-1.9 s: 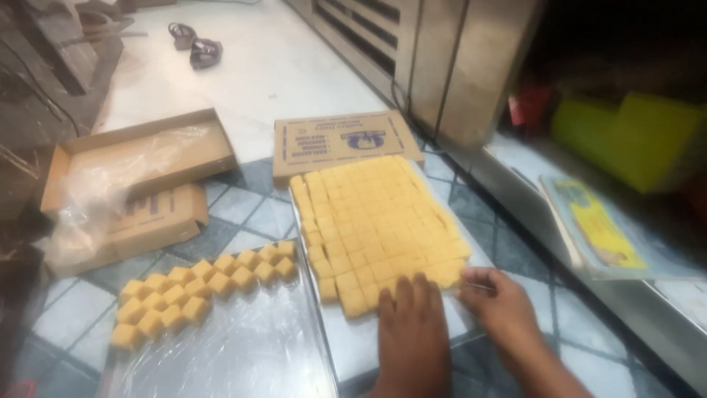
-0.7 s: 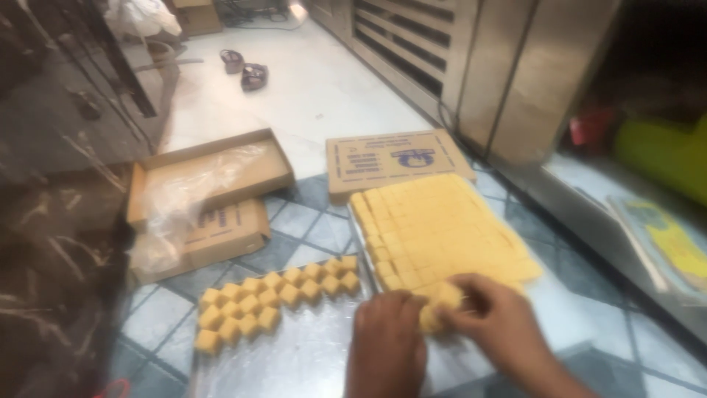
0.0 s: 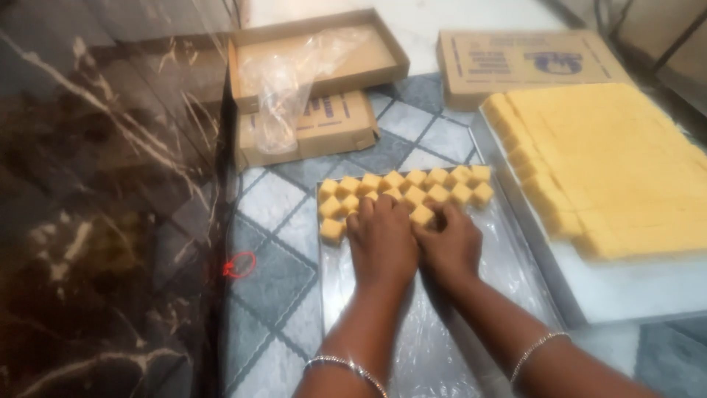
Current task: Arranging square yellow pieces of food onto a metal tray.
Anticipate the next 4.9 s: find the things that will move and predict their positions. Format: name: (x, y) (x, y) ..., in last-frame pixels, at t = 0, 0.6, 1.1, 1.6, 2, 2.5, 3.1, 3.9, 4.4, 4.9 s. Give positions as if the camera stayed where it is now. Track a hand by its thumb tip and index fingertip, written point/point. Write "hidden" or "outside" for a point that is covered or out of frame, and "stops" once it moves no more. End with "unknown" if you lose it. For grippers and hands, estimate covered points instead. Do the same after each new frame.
yellow food cube: hidden hidden hidden hidden outside outside (607, 204) (430, 215) stops
yellow food cube: hidden hidden hidden hidden hidden hidden hidden (494, 233) (480, 225) (466, 218)
left hand: (406, 228)/(404, 217) (400, 225)/(402, 219) (415, 230)/(413, 214) (607, 232)/(609, 217) (683, 273)/(691, 227) (676, 277)/(683, 227) (537, 264)/(545, 236) (413, 248)/(417, 232) (411, 250)/(413, 242) (424, 255)/(425, 244)
right hand: (413, 224)/(432, 209) (410, 229)/(433, 209) (429, 230)/(447, 205) (669, 228)/(684, 206) outside (690, 258)/outside (584, 215)/(616, 196) (419, 227)/(445, 212) (449, 239)/(474, 208) (458, 232)/(473, 204)

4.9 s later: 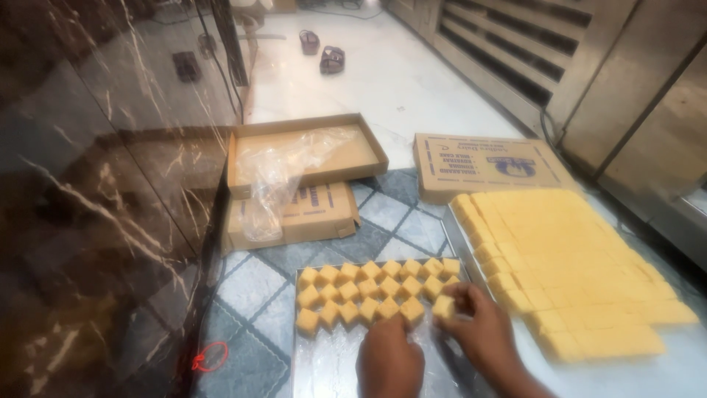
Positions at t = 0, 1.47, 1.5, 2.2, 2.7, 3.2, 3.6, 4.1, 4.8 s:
yellow food cube: hidden (641, 336) (641, 336) (632, 345) (640, 327) (464, 308) (454, 303) stops
yellow food cube: hidden hidden hidden hidden hidden (625, 340) (625, 340) (625, 340) (599, 342)
left hand: (406, 346)/(406, 333) (630, 385)/(628, 369) (647, 390)/(641, 371) (619, 390)/(608, 367) (605, 388)/(620, 354) (435, 345)/(441, 316) (435, 340)/(437, 317) (437, 332)/(433, 310) (594, 370)/(583, 353)
right hand: (437, 321)/(449, 293) (666, 352)/(676, 329) (665, 352)/(674, 331) (627, 356)/(632, 333) (641, 335)/(641, 328) (452, 315)/(477, 302) (444, 313)/(469, 300) (483, 333)/(495, 305) (599, 351)/(603, 327)

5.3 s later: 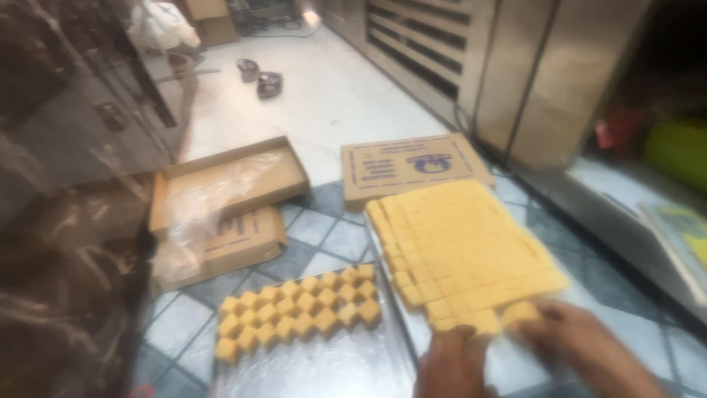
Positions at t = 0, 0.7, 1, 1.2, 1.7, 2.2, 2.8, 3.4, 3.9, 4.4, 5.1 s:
yellow food cube: (517, 316) (255, 370) (244, 371) (235, 368) (222, 368) stops
yellow food cube: hidden hidden hidden hidden hidden hidden (486, 324) (489, 324) (330, 344) (237, 361) (239, 359)
left hand: (483, 386)/(481, 341) (211, 384)/(206, 390) (223, 383)/(220, 383) (220, 373)/(215, 376) (200, 364)/(203, 362) (233, 335)/(237, 343) (472, 348)/(470, 327) (443, 355)/(454, 327) (245, 337)/(242, 324) (220, 359)/(220, 346) (223, 342)/(222, 340)
right hand: (517, 322)/(522, 316) (246, 382)/(268, 357) (234, 381)/(260, 350) (229, 370)/(252, 346) (239, 390)/(268, 341) (442, 319)/(447, 307) (485, 337)/(500, 310) (483, 340)/(496, 320) (331, 359)/(348, 330) (244, 372)/(263, 347) (254, 370)/(272, 338)

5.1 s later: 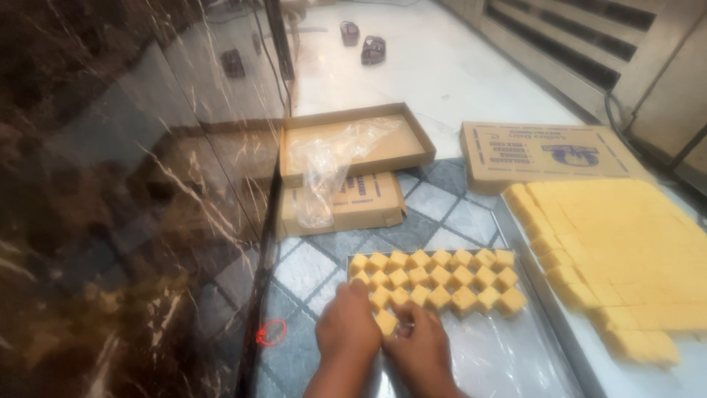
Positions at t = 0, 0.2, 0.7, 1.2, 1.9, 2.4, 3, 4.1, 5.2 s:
yellow food cube: (659, 347) (659, 347) (646, 344) (633, 342) (608, 331) (424, 327) (392, 314) (401, 311) (401, 311)
yellow food cube: (635, 348) (635, 348) (635, 348) (635, 348) (635, 348) (635, 348) (635, 348) (601, 339) (423, 312)
left hand: (363, 301)/(357, 299) (377, 305)/(375, 299) (604, 356)/(582, 338) (648, 370)/(636, 363) (578, 353)/(567, 328) (420, 328)/(423, 330) (383, 334)/(379, 341) (590, 314)/(578, 321) (403, 318)/(405, 315)
right hand: (385, 335)/(402, 307) (409, 331)/(419, 306) (619, 328)/(618, 310) (630, 355)/(639, 330) (603, 341)/(614, 328) (418, 332)/(434, 312) (400, 329)/(413, 306) (613, 353)/(626, 328) (411, 324)/(430, 306)

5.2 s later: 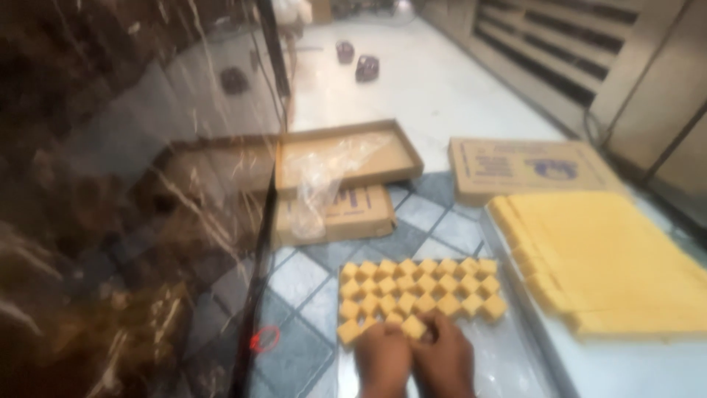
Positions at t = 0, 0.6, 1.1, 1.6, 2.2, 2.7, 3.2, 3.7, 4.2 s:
left hand: (397, 333)/(399, 331) (398, 336)/(398, 327) (400, 336)/(397, 329) (410, 364)/(410, 354) (437, 394)/(402, 340) (419, 390)/(413, 372) (426, 370)/(419, 355) (425, 373)/(418, 365) (426, 367)/(415, 364)
right hand: (404, 340)/(423, 322) (405, 340)/(421, 319) (411, 337)/(424, 315) (457, 353)/(464, 327) outside/(453, 346) outside/(450, 350) outside/(456, 352) outside/(456, 355) outside/(457, 363)

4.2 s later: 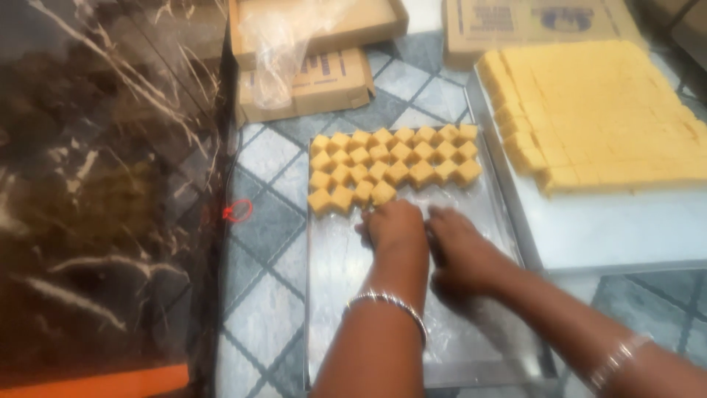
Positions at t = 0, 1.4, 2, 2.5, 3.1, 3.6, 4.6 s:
yellow food cube: hidden outside outside outside (555, 115) (390, 145) (391, 138)
left hand: (400, 232)/(390, 230) (407, 210)/(406, 207) (549, 218)/(532, 219) (590, 247)/(586, 236) (512, 166)/(516, 161) (382, 187)/(379, 191) (384, 165)/(377, 189)
right hand: (442, 267)/(430, 227) (502, 236)/(492, 230) outside/(691, 209) (685, 199)/outside (537, 134)/(568, 100) (387, 166)/(404, 149) (397, 165)/(405, 153)

